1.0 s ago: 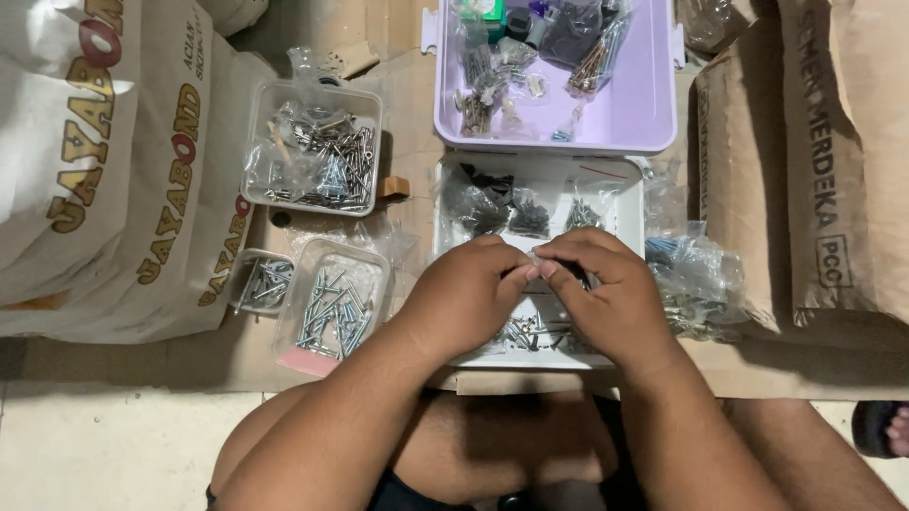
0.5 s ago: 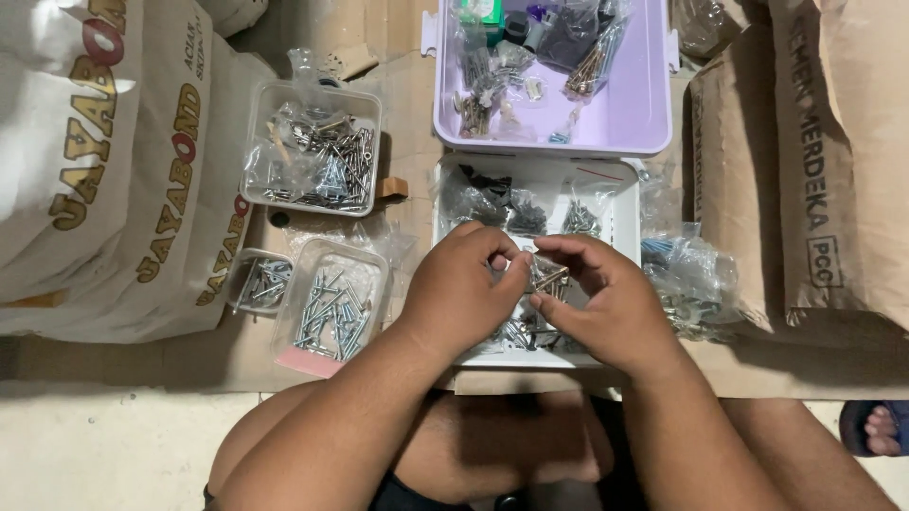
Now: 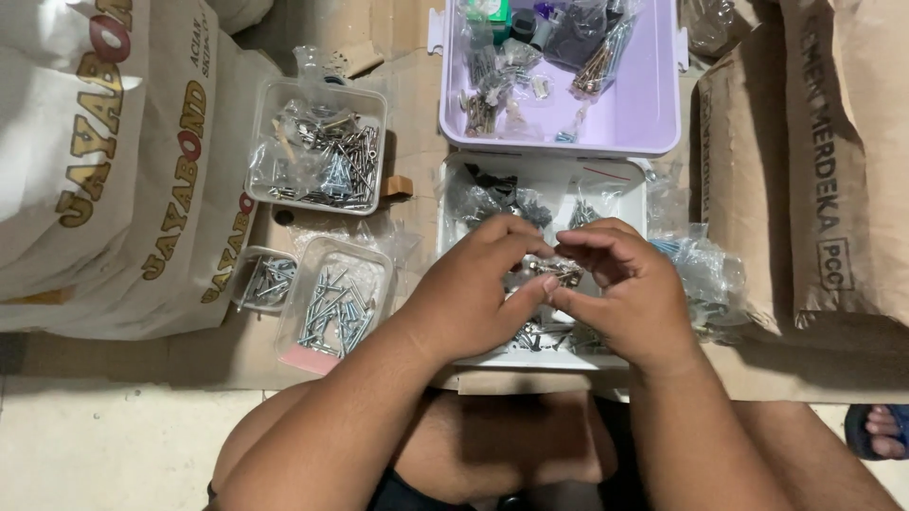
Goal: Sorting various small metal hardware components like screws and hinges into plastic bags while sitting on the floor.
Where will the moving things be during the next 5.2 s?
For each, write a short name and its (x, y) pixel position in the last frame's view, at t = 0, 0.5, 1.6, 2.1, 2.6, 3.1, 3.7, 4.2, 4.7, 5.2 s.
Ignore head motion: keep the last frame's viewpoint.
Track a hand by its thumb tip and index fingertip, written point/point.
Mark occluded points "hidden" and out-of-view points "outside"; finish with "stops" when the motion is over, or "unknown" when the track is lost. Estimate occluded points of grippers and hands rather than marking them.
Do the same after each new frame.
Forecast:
small clear plastic bag of screws: (551, 268) (550, 263) (575, 193) (577, 74) (558, 95) stops
left hand: (540, 281)/(545, 258) (540, 304)/(543, 244) (565, 203)/(568, 159) (555, 94)/(562, 65) (530, 110)/(537, 87) (518, 490)/(534, 434) outside (476, 452)/(489, 404) (475, 319)/(483, 287) (479, 390)/(481, 368)
right hand: (541, 295)/(561, 237) (534, 277)/(571, 257) (579, 229)/(587, 166) (583, 102)/(588, 80) (578, 97)/(592, 79) (531, 365)/(524, 344) (546, 430)/(548, 380) (539, 321)/(542, 287) (617, 299)/(621, 262) (620, 287)/(618, 246)

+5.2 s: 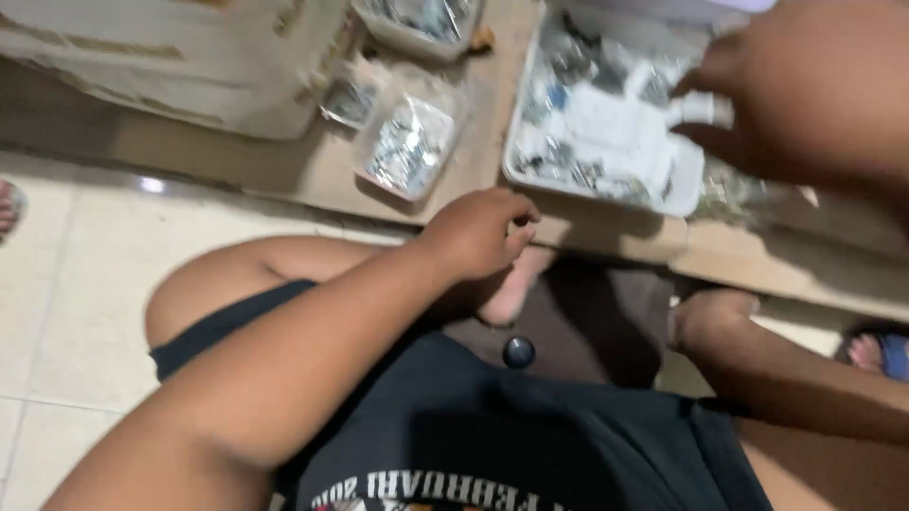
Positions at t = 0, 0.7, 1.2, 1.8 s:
left hand: (525, 241)/(530, 227) (741, 349)/(717, 315) (592, 276)/(520, 281) (544, 288)/(498, 293)
right hand: (697, 139)/(703, 103) (711, 91)/(710, 79) (673, 92)/(677, 62) (695, 105)/(697, 74)

